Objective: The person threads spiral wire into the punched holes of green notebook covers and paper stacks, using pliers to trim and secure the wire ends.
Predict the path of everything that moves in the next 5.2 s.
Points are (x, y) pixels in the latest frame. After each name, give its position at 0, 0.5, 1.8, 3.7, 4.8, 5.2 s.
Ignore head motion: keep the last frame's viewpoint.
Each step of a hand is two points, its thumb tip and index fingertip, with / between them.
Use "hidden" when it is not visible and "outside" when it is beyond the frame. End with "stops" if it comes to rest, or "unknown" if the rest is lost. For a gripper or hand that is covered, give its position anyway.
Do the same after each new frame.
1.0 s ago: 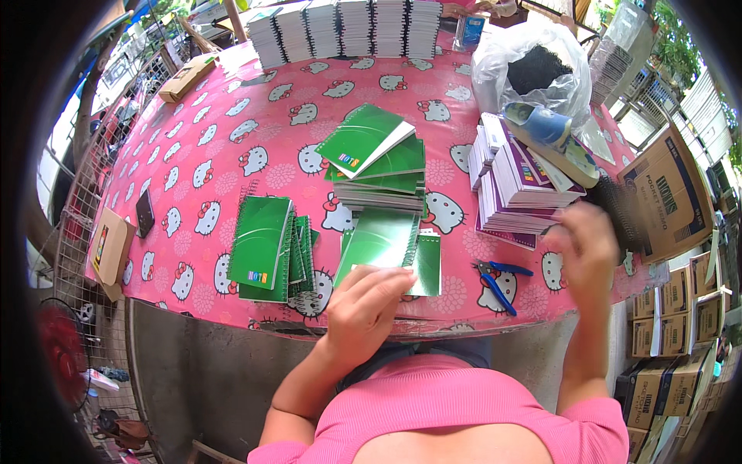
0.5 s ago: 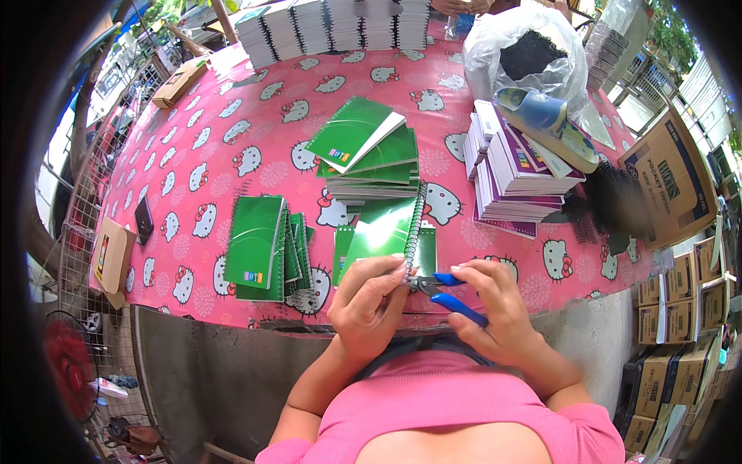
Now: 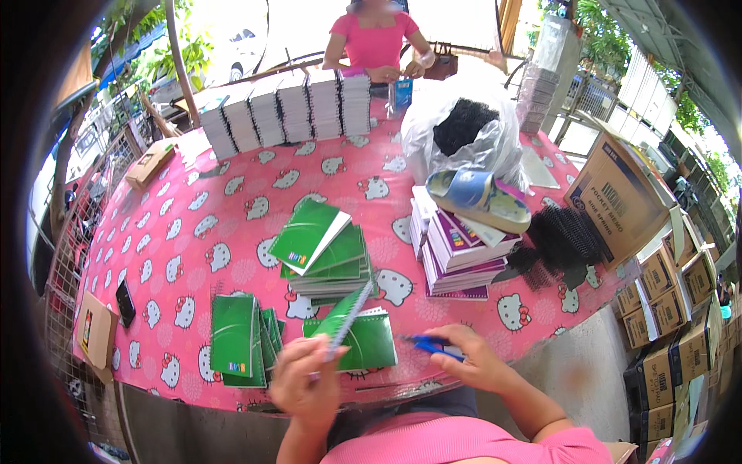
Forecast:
green spiral notebook: (343, 317) (243, 337) stops
blue-handled pliers: (428, 343) (448, 338) stops
black spiral wire coil: hidden hidden (518, 254) (411, 331) (419, 333) (444, 326)
left hand: (331, 347)/(324, 351) (252, 313)/(251, 283) (378, 338)/(374, 326) (374, 342)/(366, 324) stops
right hand: (432, 359)/(431, 333) (367, 333)/(386, 304) (513, 255)/(520, 253) (396, 343)/(401, 324) (425, 300)/(430, 291) (491, 233)/(501, 220)

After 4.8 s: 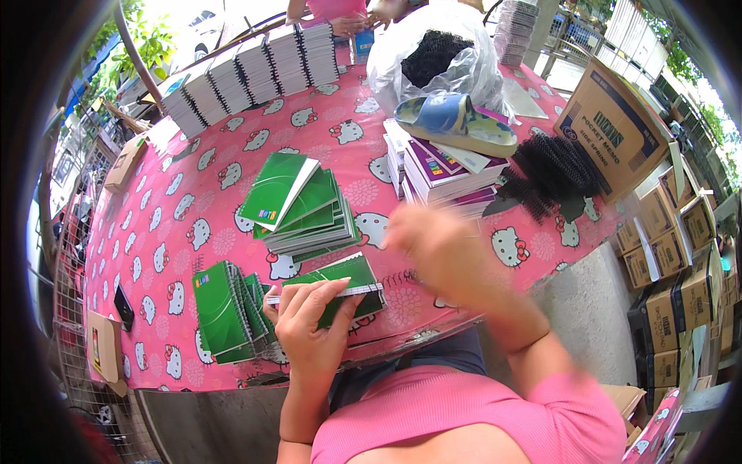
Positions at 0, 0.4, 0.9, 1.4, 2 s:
black spiral wire coil: (406, 277) (434, 266) (431, 269) (439, 275) hidden
blue patterned slipper: (456, 124) (451, 123) (426, 127) (339, 238) (398, 250)
right hand: (406, 239)/(411, 228) (476, 160)/(487, 146) (474, 189)/(468, 176) (392, 284)/(363, 243) (416, 246)/(412, 215)

